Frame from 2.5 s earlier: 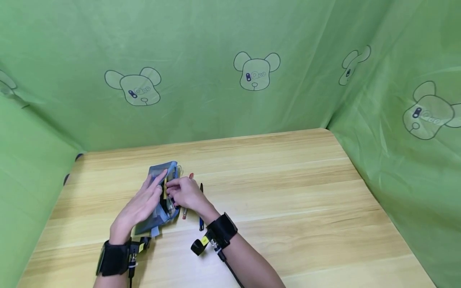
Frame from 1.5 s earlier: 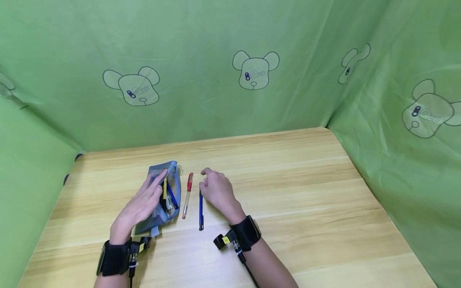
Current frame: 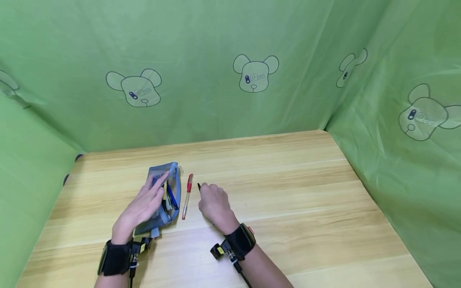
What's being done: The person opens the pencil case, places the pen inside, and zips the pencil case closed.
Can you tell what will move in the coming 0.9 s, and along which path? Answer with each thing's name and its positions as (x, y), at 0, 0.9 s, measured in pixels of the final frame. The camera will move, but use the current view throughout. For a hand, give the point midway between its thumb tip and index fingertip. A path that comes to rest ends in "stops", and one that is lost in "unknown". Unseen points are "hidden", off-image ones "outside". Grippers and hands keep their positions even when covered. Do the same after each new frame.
right hand: (207, 199) (203, 182)

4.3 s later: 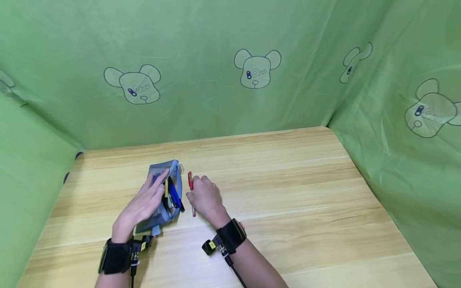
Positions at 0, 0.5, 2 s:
clear pen with red cap: (192, 193) (193, 185) (167, 189)
right hand: (192, 192) (200, 194) (171, 188)

